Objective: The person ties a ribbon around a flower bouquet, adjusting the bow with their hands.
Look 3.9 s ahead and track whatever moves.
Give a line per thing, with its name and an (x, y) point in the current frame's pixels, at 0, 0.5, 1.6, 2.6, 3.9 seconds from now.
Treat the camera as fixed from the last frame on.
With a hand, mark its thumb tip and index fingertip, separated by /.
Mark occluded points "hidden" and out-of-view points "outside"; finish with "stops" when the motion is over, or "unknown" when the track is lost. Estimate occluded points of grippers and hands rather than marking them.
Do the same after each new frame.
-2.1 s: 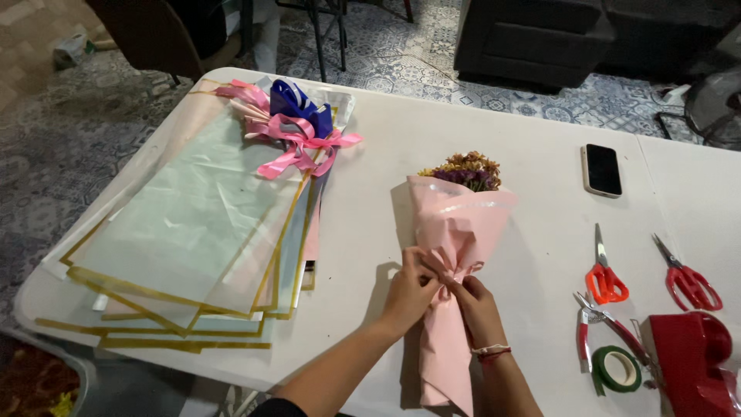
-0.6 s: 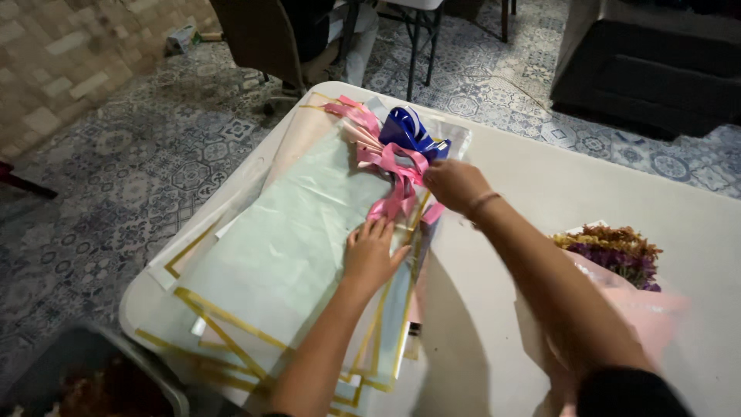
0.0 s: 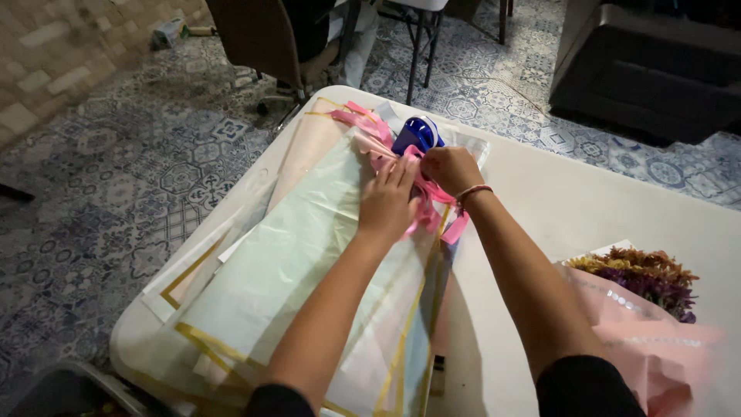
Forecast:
silver-grey satin ribbon: hidden (450, 137) (406, 158) (563, 115) (378, 181)
bundle of pink satin ribbon: (426, 191) (424, 198) (428, 209) (423, 204) (414, 183)
left hand: (416, 204)/(413, 161) (387, 202)/(389, 193) (433, 172)/(416, 178) (404, 191)/(404, 150) (366, 151)/(370, 136)
right hand: (418, 169)/(423, 163) (481, 118)/(474, 108) (425, 190)/(415, 141) outside (419, 191)/(422, 193)

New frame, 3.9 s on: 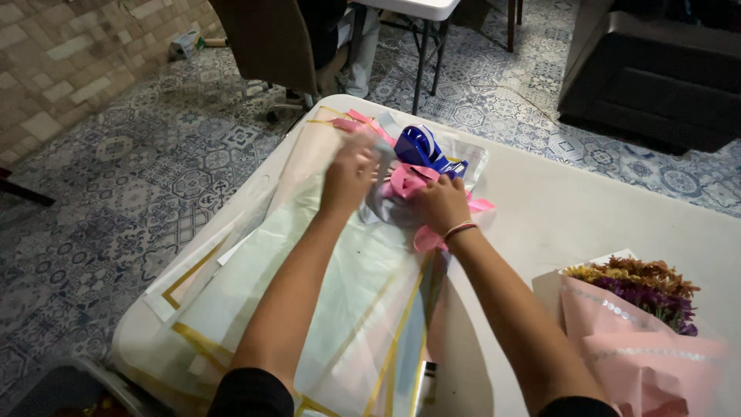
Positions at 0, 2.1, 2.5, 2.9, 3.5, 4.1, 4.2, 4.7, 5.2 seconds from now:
flower bouquet in pink wrap: (643, 353) (643, 353) (643, 353) (643, 353) (643, 353) (643, 353) (643, 353) (643, 353) (647, 394)
silver-grey satin ribbon: (377, 185) (717, 163) (683, 313) (736, 386) (558, 375) outside outside outside outside
looped silver-grey satin ribbon: (382, 208) (348, 173) stops
left hand: (366, 156)/(370, 142) (409, 186)/(409, 171) (574, 314)/(585, 253) (509, 355)/(499, 354) (444, 339)/(430, 343) (445, 390)/(471, 357) outside/(491, 380) (474, 402)/(481, 362) outside
right hand: (422, 197)/(425, 198) outside outside outside outside outside outside outside outside

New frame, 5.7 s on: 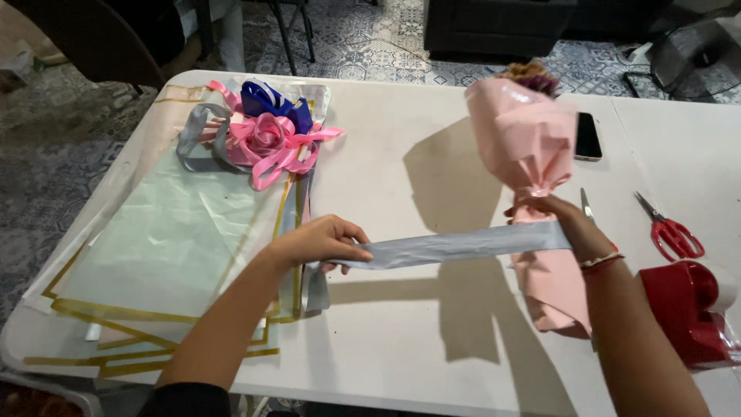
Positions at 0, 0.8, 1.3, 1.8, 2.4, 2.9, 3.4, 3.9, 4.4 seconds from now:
flower bouquet in pink wrap: (533, 176) (601, 172) (472, 241) (530, 223) (467, 223) (445, 228) stops
left hand: (370, 258)/(369, 257) (367, 238)/(358, 246) (384, 240)/(384, 242) (352, 240)/(348, 241) (340, 242)/(337, 247) (341, 247)/(338, 251) (321, 260)/(317, 252) (285, 251)/(280, 255) (294, 224)/(280, 239)
right hand: (529, 202)/(511, 202) (579, 206)/(568, 205) (455, 266)/(452, 266) (535, 259)/(527, 255) (460, 246)/(462, 242) (437, 260)/(449, 264) (527, 258)/(523, 230) (540, 263)/(543, 258) (591, 258)/(586, 258)

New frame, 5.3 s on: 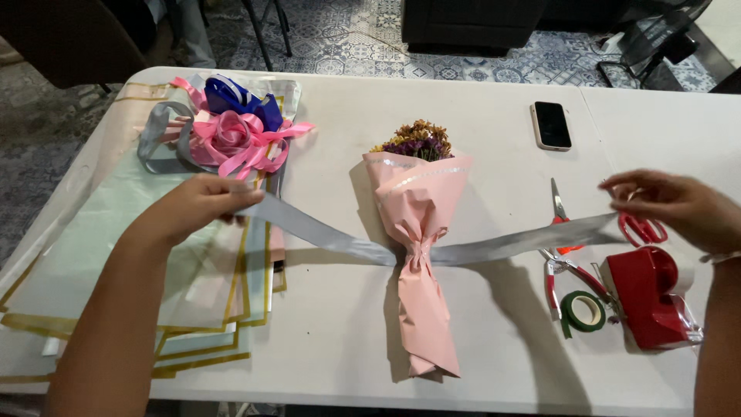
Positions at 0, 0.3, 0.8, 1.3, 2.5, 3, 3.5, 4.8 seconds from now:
silver-grey satin ribbon: (391, 257) (392, 258) (394, 251) (398, 249) (438, 199) (438, 197) (442, 193) (469, 180)
left hand: (263, 198)/(257, 212) (301, 200)/(290, 212) (351, 276)/(342, 275) (300, 226)/(283, 246) (466, 133)/(464, 145) (474, 166)/(475, 115) (469, 138)/(479, 106) (440, 133)/(453, 134)
right hand: (620, 209)/(600, 198) (552, 225)/(545, 214) (528, 261)/(521, 249) (597, 243)/(578, 234) (484, 141)/(481, 130) (492, 124)/(484, 94) (498, 126)/(493, 87) (491, 128)/(483, 96)

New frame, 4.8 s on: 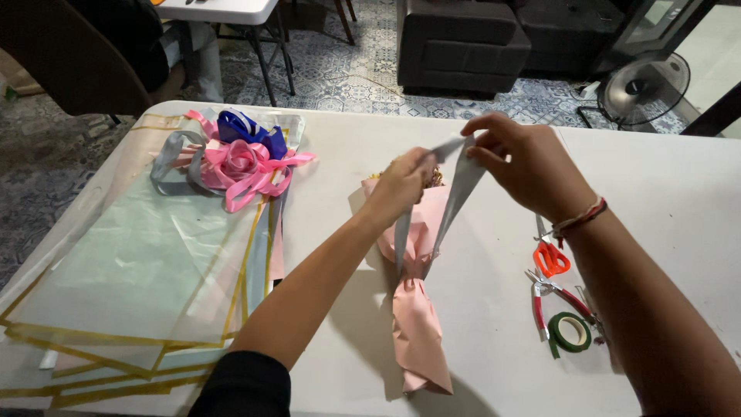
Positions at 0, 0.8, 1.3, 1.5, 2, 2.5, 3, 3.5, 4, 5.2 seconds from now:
silver-grey satin ribbon: (454, 199) (441, 216) (437, 222) (423, 224) (411, 270) stops
left hand: (428, 160)/(439, 161) (445, 200)/(453, 207) (439, 195)/(444, 201) (391, 213)/(387, 212) (311, 252)/(304, 243) (390, 270)/(381, 276) (395, 277)/(386, 275) (392, 270)/(390, 265) (381, 272)/(380, 270) (369, 273)/(368, 271)
right hand: (470, 154)/(463, 128) (470, 185)/(451, 181) (457, 203)/(445, 186) (477, 218)/(473, 210) (518, 274)/(512, 265) (435, 267)/(435, 272) (432, 271)/(430, 264) (431, 266)/(431, 259) (441, 265)/(439, 264) (449, 269)/(449, 272)

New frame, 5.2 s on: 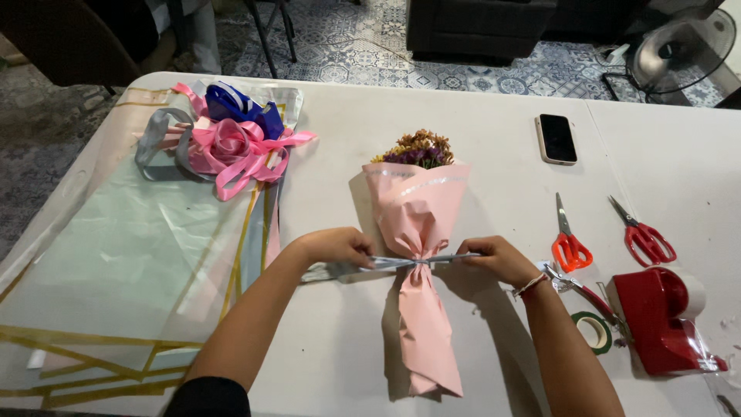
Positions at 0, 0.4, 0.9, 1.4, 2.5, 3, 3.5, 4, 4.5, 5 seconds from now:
left hand: (373, 266)/(372, 262) (363, 278)/(357, 278) (366, 276)/(363, 271) (376, 265)/(374, 262) (419, 259)/(418, 246) (411, 254)/(410, 240) (409, 256)/(410, 241) (411, 261)/(417, 238) (406, 269)/(427, 246) (410, 270)/(423, 257)
right hand: (460, 261)/(459, 264) (459, 276)/(463, 276) (471, 282)/(476, 287) (468, 270)/(473, 276) (425, 267)/(430, 259) (429, 270)/(426, 267) (429, 264)/(420, 253) (441, 264)/(422, 252) (438, 265)/(417, 252) (435, 269)/(414, 254)

